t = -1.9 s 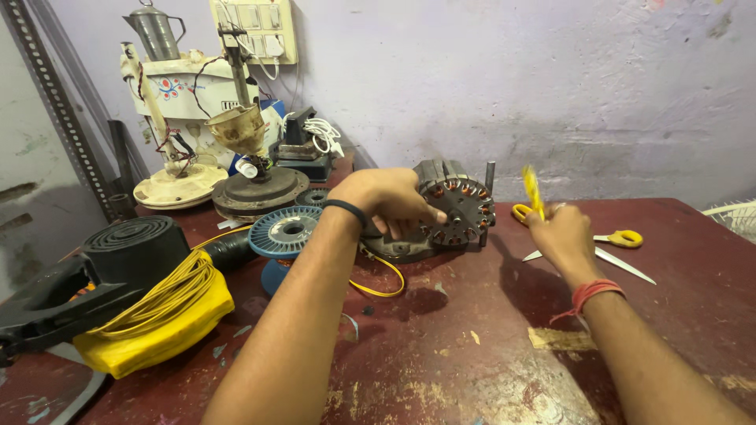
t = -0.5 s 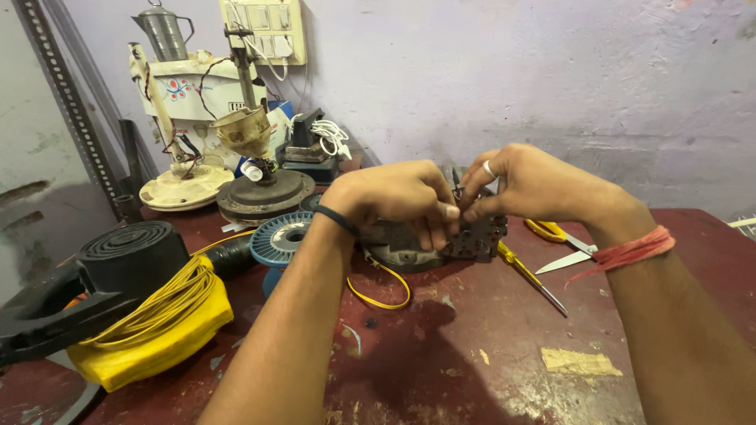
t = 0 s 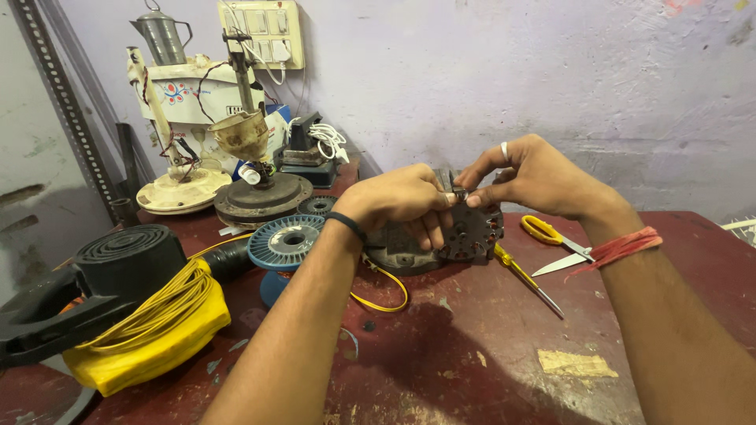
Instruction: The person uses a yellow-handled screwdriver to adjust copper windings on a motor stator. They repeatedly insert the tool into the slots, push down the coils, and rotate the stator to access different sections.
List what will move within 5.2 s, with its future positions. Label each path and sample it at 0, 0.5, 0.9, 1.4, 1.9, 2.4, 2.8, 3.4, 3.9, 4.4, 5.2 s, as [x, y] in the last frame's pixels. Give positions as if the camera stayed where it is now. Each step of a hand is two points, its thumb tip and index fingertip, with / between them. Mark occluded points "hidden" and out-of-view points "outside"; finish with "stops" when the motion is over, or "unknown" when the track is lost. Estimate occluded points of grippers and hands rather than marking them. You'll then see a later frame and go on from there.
yellow-handled screwdriver: [521, 273] [521, 273] [521, 273] [521, 273] [521, 273] [521, 273] [521, 273] [521, 273] [520, 268] [584, 174] [567, 189]
left hand: [455, 197]/[445, 225] [445, 213]/[436, 235] [460, 206]/[446, 231] [464, 207]/[448, 232] [460, 212]/[449, 238] [464, 224]/[448, 248] [461, 232]/[446, 253] [443, 231]/[424, 225] [458, 193]/[470, 169] [443, 212]/[446, 182] [437, 241]/[439, 222]
right hand: [473, 201]/[463, 187] [470, 204]/[458, 184] [468, 203]/[456, 187] [466, 204]/[454, 189] [469, 204]/[455, 188] [469, 205]/[457, 194] [468, 200]/[461, 193] [487, 188]/[483, 174] [521, 274]/[532, 270] [567, 197]/[571, 197] [499, 191]/[512, 181]

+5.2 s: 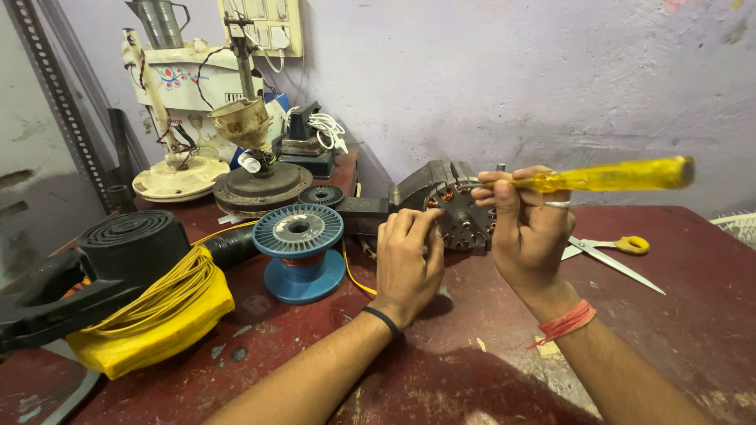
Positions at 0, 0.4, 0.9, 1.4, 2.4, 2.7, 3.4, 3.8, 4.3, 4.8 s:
yellow-handled screwdriver: [567, 181] [574, 174] [575, 168] [573, 206] [515, 259] [523, 255] [514, 260] [517, 265] [512, 270] [513, 275]
left hand: [437, 231]/[439, 213] [446, 235]/[447, 216] [447, 235]/[447, 224] [447, 236]/[448, 229] [441, 231]/[445, 221] [438, 231]/[443, 228] stops
right hand: [500, 182]/[513, 172] [503, 179]/[520, 171] [500, 172]/[510, 170] [500, 185]/[495, 188] [482, 201]/[478, 196] [486, 197]/[483, 189] [481, 202]/[481, 194] [482, 204]/[484, 198] [481, 210]/[484, 208] [480, 214]/[482, 208]

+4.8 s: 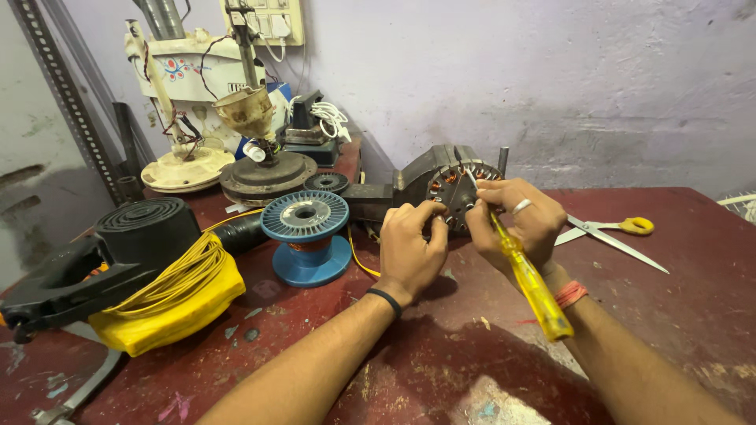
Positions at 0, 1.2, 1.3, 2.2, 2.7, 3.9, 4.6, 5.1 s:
yellow-handled screwdriver: [516, 256] [504, 263] [515, 261] [509, 263] [526, 256] [519, 233] [521, 252] [581, 239]
right hand: [483, 197]/[485, 191] [474, 200]/[476, 195] [481, 199]/[485, 197] [477, 197]/[480, 193] [484, 188]/[492, 184] [479, 178]/[480, 177] [482, 186]/[485, 185] [544, 173]/[537, 178]

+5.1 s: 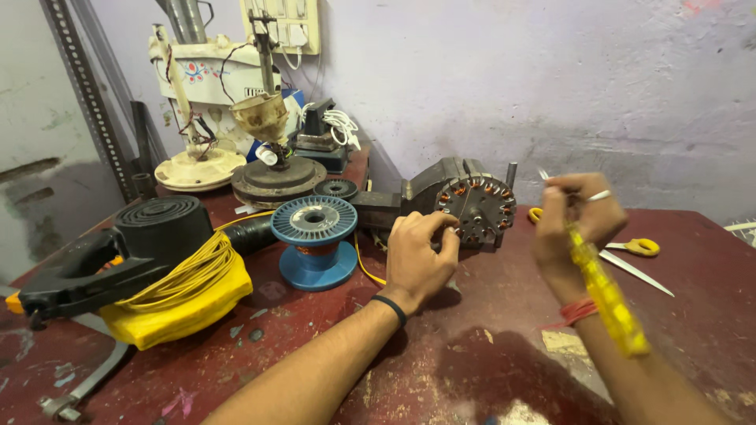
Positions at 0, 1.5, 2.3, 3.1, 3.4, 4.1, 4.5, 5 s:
yellow-handled screwdriver: [585, 257] hidden [517, 262] stops
large blue wire spool: [317, 240] [317, 240] [317, 240] [317, 240] [326, 239] [300, 241] [291, 240] [283, 235]
thin copper wire strand: hidden hidden [448, 222] [435, 238] [448, 231] [450, 240] [454, 241] [445, 243]
left hand: [452, 230]/[454, 227] [405, 204]/[405, 203] [404, 201]/[408, 200] [387, 205]/[379, 204] [345, 192]/[339, 194] [351, 220]/[334, 201] stops
right hand: [551, 190]/[543, 194] [449, 227]/[450, 221] [411, 270]/[411, 267] [413, 286]/[418, 287] [414, 296]/[424, 295] [409, 298]/[409, 295] [415, 299]/[413, 294] [397, 322]/[405, 316]

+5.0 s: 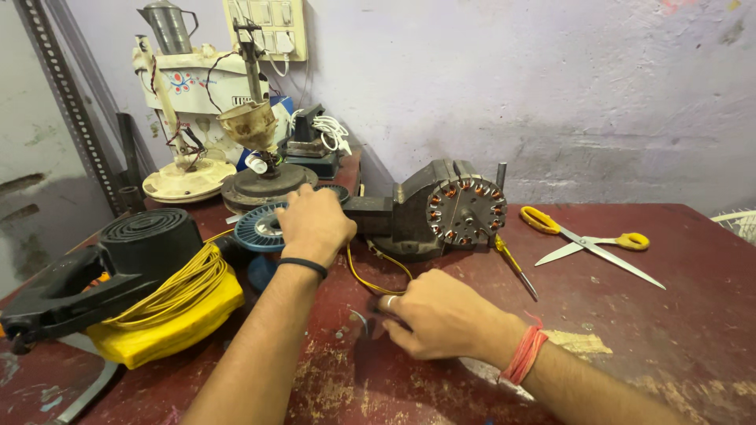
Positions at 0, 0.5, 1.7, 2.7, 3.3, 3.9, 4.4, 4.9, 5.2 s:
thin copper wire strand: [438, 246] [434, 253] [468, 222] [462, 203] [462, 205] [461, 207] [454, 200] [469, 208] [475, 215]
left hand: [342, 230]/[330, 212] [339, 228]/[324, 209] [467, 235]/[467, 239] [462, 206]/[459, 196] [462, 208]/[460, 212] [461, 214]/[460, 212] [450, 207]/[451, 202] [465, 224]/[468, 219] [472, 228]/[478, 225]
right hand: [394, 328]/[402, 320] [380, 342]/[389, 334] [477, 202]/[470, 178] [474, 191]/[473, 180] [468, 189]/[469, 172] [477, 182]/[467, 172] [471, 177]/[466, 177] [476, 180]/[468, 175] [478, 185]/[473, 170]

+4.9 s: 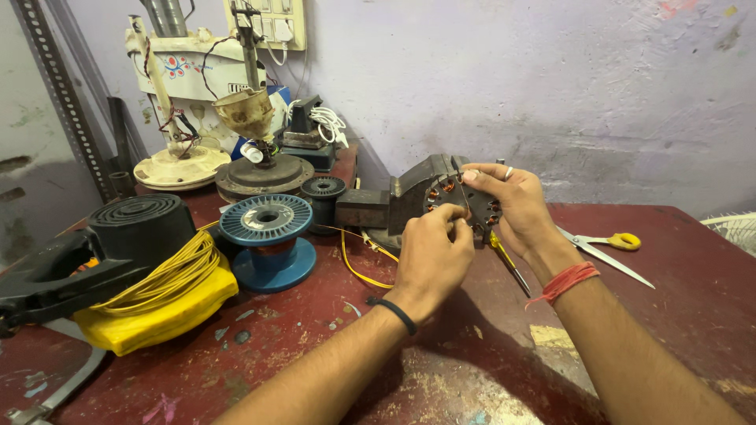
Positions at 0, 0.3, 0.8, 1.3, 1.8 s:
left hand: [461, 219]/[464, 214] [468, 223]/[474, 220] [472, 209]/[465, 210] [454, 214]/[464, 204] [455, 229]/[468, 230]
right hand: [473, 176]/[466, 171] [475, 180]/[470, 166] [470, 179]/[466, 173] [468, 183]/[464, 175] [527, 178]/[505, 179]

